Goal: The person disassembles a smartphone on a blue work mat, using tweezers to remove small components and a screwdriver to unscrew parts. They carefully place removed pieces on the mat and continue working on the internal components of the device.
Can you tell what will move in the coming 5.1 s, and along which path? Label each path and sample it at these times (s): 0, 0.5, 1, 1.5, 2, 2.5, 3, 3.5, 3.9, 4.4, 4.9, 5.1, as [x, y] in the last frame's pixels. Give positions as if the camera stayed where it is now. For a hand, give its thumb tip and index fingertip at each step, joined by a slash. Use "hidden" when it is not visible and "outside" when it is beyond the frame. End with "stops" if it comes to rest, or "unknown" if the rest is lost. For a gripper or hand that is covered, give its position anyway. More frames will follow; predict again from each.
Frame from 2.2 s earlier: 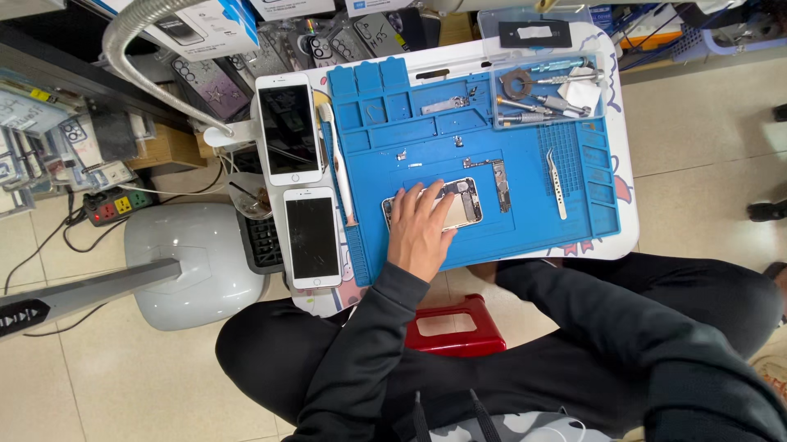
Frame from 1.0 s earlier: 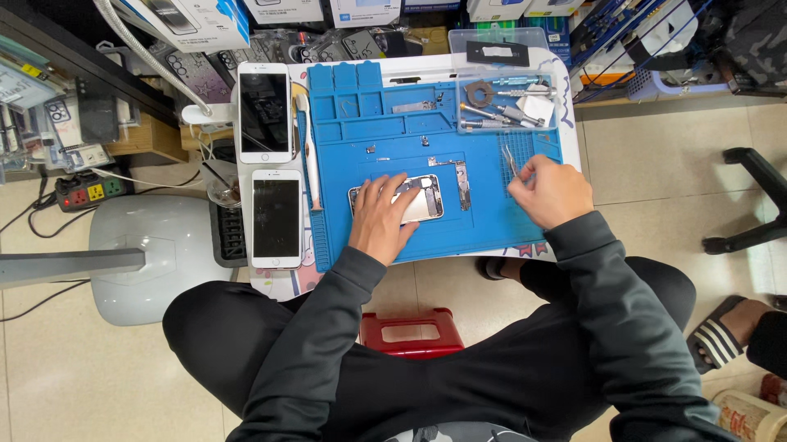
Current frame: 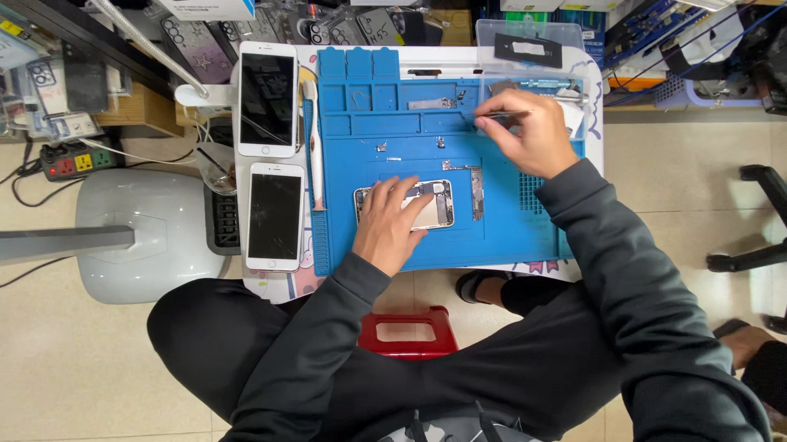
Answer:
curved metal tweezers: [496, 115] [479, 126] [477, 128] [479, 130] [484, 129] [494, 191] [487, 190] [481, 188] [480, 189] [495, 184] [468, 199] [465, 201]
left hand: [423, 230]/[429, 198] [422, 229]/[427, 197] [423, 231]/[429, 197] [423, 230]/[430, 193] [422, 231]/[428, 197] [422, 239]/[425, 197] [438, 239]/[428, 190] [440, 236]/[434, 190] stops
right hand: [481, 116]/[476, 114] [465, 123]/[462, 125] [462, 126]/[459, 127] [461, 128]/[458, 129] [471, 125]/[470, 123] [473, 188]/[474, 183] [465, 190]/[463, 188] [465, 189]/[462, 187] [463, 190]/[461, 186] [475, 183]/[474, 181] [457, 196]/[454, 193] [455, 198]/[452, 196]

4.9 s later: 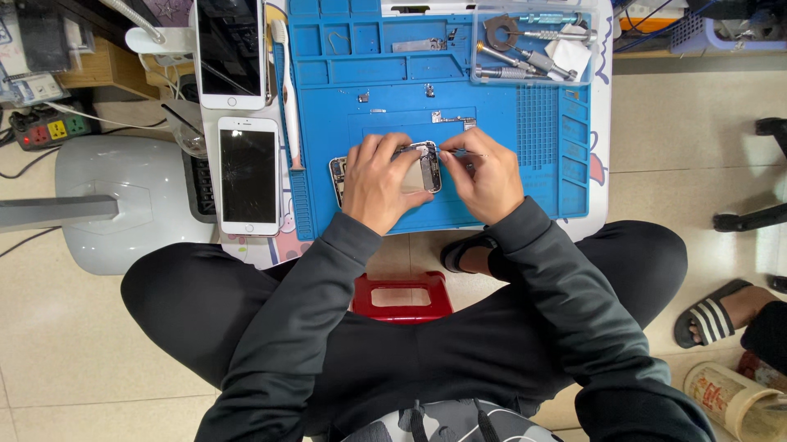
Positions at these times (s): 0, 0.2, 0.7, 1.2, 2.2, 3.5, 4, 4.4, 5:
left hand: [432, 193]/[417, 156] [431, 194]/[418, 157] [428, 196]/[416, 158] [428, 197]/[417, 157] [428, 198]/[418, 154] [429, 196]/[422, 164] [429, 196]/[423, 163] [422, 160]/[420, 160] [416, 147]/[420, 147]

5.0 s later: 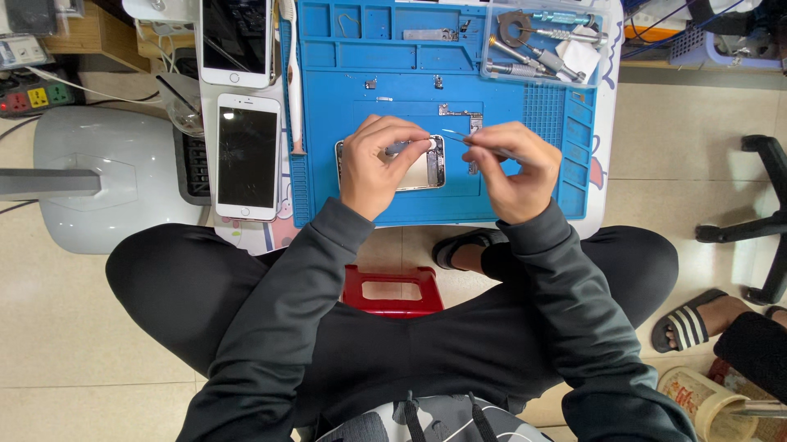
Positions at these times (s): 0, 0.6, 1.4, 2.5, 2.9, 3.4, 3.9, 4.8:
curved metal tweezers: [480, 144] [484, 180] [502, 148] [521, 142] [498, 151] [451, 160] stops
opened smartphone housing: [391, 165] [391, 165] [390, 164] [433, 188] stops
left hand: [425, 138]/[428, 138] [433, 145]/[435, 142] [418, 192]/[415, 140] [410, 171]/[405, 135] [425, 170]/[415, 131] [418, 171]/[411, 135] stops
right hand: [466, 142]/[469, 140] [457, 161]/[448, 168] [479, 141]/[479, 139] [492, 133]/[493, 129] [469, 142]/[470, 138] [431, 151]/[432, 148] stops

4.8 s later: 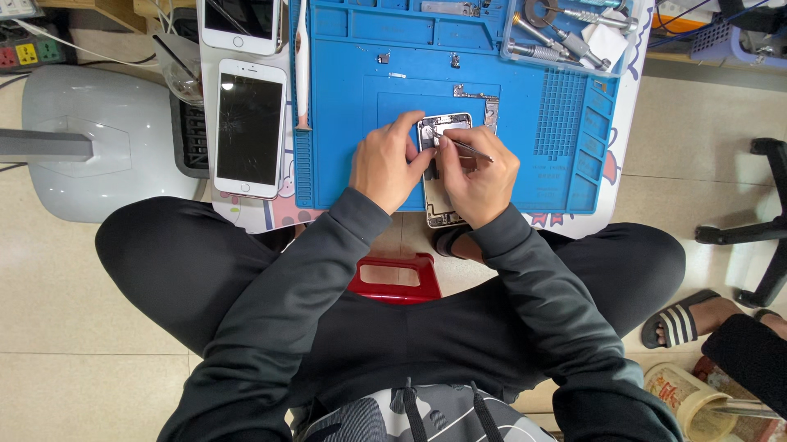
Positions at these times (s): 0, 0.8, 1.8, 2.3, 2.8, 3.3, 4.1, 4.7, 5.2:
curved metal tweezers: [464, 147] [468, 146] [471, 135] [460, 144] [457, 148] [455, 149] [448, 150] stops

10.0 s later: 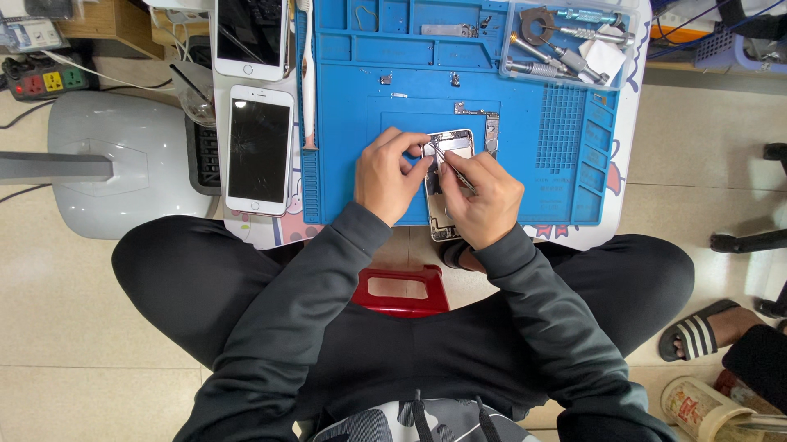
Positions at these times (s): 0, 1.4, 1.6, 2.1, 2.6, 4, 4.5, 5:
curved metal tweezers: [451, 168] [451, 167] [452, 169] [452, 169] [457, 169] [497, 174] stops
left hand: [427, 159]/[428, 141] [427, 160]/[428, 141] [426, 160]/[428, 141] [427, 159]/[426, 141] [426, 148]/[428, 145] [436, 156]/[442, 146] [440, 158]/[447, 148] [444, 160]/[452, 150]
right hand: [448, 163]/[445, 157] [446, 162]/[443, 157] [445, 162]/[442, 156] [444, 162]/[441, 156] [447, 162]/[445, 156] [473, 166]/[469, 161] stops

